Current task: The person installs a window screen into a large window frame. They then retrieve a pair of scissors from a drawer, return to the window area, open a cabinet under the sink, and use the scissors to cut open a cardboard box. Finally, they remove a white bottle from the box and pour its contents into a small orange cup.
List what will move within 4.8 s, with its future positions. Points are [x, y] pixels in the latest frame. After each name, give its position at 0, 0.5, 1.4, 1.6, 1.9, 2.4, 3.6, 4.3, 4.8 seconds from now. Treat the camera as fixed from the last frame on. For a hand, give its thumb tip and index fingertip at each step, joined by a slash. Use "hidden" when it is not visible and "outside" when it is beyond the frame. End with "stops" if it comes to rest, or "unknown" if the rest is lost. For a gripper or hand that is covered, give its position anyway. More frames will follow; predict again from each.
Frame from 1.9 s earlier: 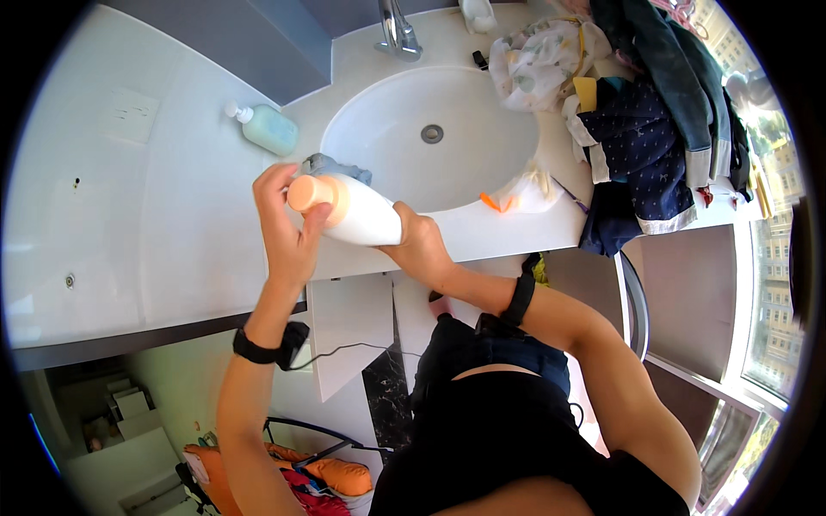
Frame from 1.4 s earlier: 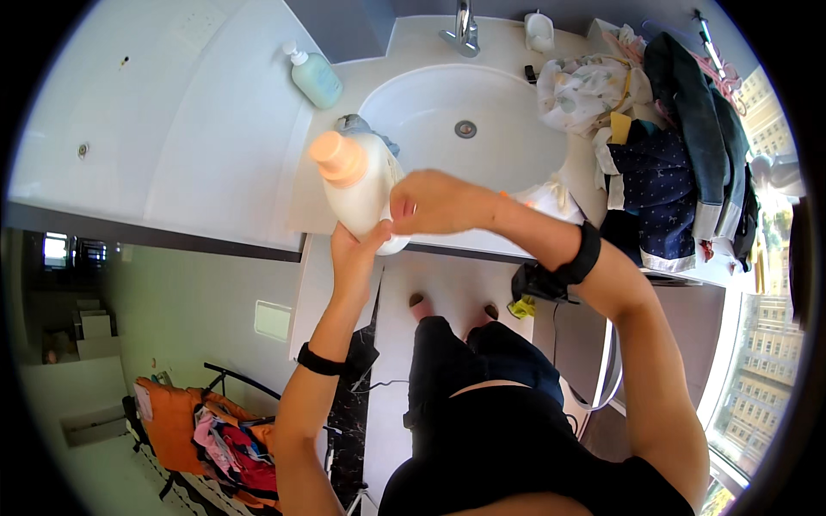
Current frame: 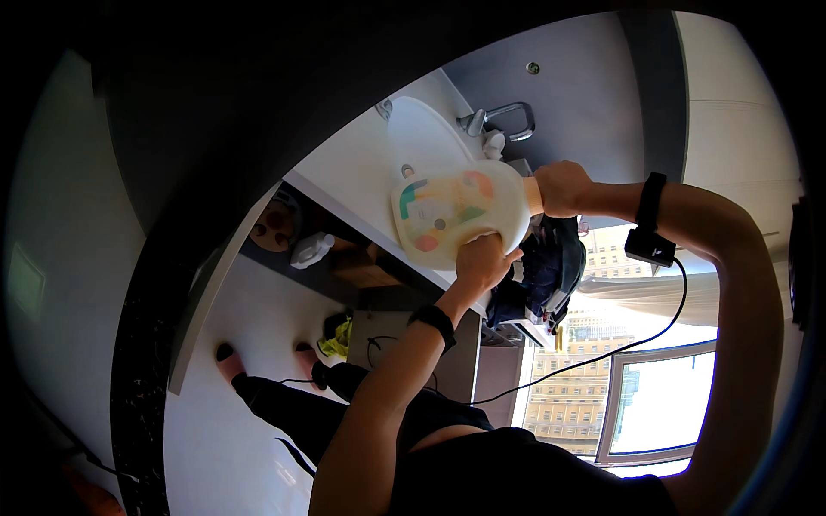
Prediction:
white detergent bottle: [458, 210] [453, 199] [468, 192] [473, 191] [472, 192] [461, 192] [452, 183] [489, 221] [493, 230]
orange measuring cap: [537, 193] [526, 176] [523, 170] [526, 167] [556, 155] [547, 166] [511, 223] [494, 241] [492, 249]
left hand: [521, 252]/[502, 244] [503, 243]/[485, 226] [480, 238]/[462, 236] [476, 236]/[459, 237] [475, 236]/[456, 237] [464, 235]/[447, 237] [459, 205]/[438, 178] [492, 247]/[486, 213] [496, 256]/[498, 213]
right hand: [551, 203]/[548, 192] [533, 186]/[537, 168] [518, 175]/[527, 143] [527, 178]/[534, 153] [558, 164]/[570, 146] [555, 193]/[540, 161] [512, 242]/[505, 208] [494, 256]/[490, 228] [491, 267]/[489, 238]

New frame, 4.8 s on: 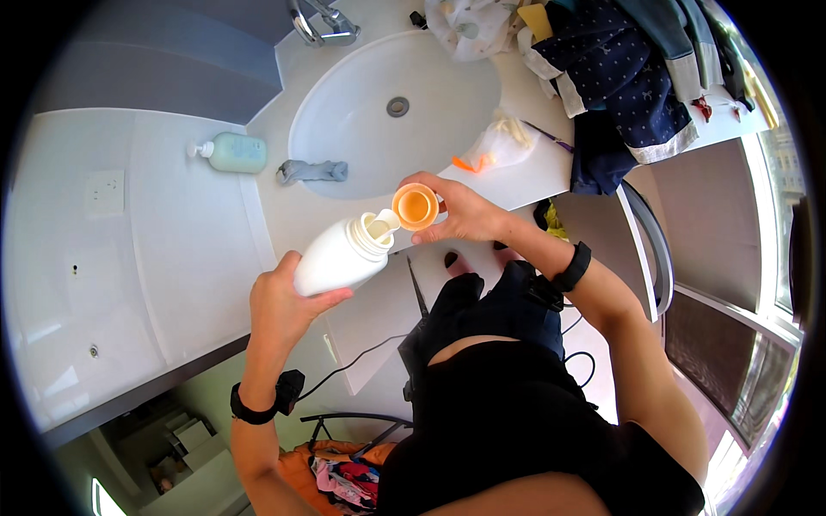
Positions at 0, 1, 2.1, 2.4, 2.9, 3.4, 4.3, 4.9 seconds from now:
white detergent bottle: [342, 255] [344, 249] [337, 248] [337, 248] [335, 248] [334, 250] [331, 254] [306, 250]
orange measuring cap: [414, 206] [417, 211] [416, 217] [416, 217] [413, 219] [410, 219] [402, 223] [364, 221]
left hand: [350, 292]/[304, 280] [348, 287]/[304, 267] [337, 289]/[295, 268] [338, 288]/[296, 268] [334, 288]/[294, 268] [334, 290]/[293, 268] [332, 293]/[293, 272] [314, 286]/[285, 271]
right hand: [417, 242]/[403, 195] [418, 244]/[403, 203] [419, 249]/[407, 209] [418, 249]/[406, 209] [416, 250]/[404, 210] [413, 252]/[400, 211] [404, 258]/[388, 215] [368, 259]/[353, 211]

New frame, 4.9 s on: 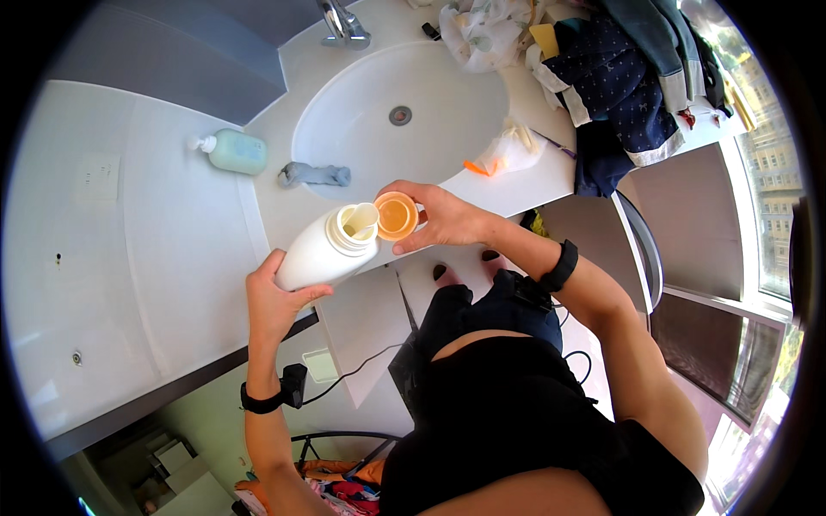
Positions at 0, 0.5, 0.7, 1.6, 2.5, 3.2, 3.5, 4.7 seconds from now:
white detergent bottle: [325, 248] [274, 246] [259, 244] [246, 231] [238, 209] [238, 209] [238, 209] hidden
orange measuring cap: [395, 215] [356, 230] [353, 234] [351, 250] [341, 244] [341, 244] [341, 244] hidden
small dark thread snips: [555, 143] [555, 143] [555, 143] [555, 143] hidden [536, 139] [485, 207] [232, 448]
left hand: [334, 286]/[301, 271] [270, 267]/[255, 268] [250, 267]/[240, 266] [230, 264]/[242, 247] [253, 280]/[240, 272] [324, 376]/[317, 371] [337, 454]/[334, 451] [265, 502]/[266, 501]
right hand: [397, 255]/[378, 207] [363, 262]/[350, 221] [359, 262]/[348, 225] [359, 270]/[349, 233] [537, 158]/[537, 139] [541, 157]/[537, 149] [482, 223]/[477, 217] [236, 446]/[239, 447]

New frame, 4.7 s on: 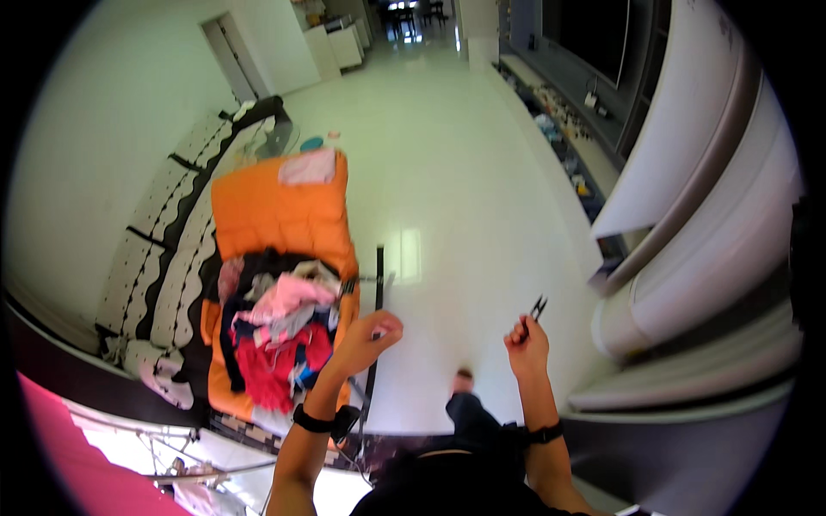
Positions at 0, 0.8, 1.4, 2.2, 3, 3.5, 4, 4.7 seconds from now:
small dark thread snips: [534, 313] [510, 114] [466, 52] [452, 45] [414, 27] [406, 22] [392, 19] [375, 16]
left hand: [400, 332]/[399, 330] [405, 123]/[404, 125] [429, 2]/[429, 1] [394, 7]/[395, 6] [374, 11]/[372, 11] [371, 8]/[370, 9] [365, 10]/[365, 9] [359, 14]/[359, 13]
right hand: [529, 314]/[523, 318] [506, 115]/[505, 119] [466, 56]/[465, 58] [450, 45]/[450, 46] [413, 27]/[412, 28] [405, 23]/[405, 24] [392, 20]/[392, 20] [375, 15]/[375, 18]

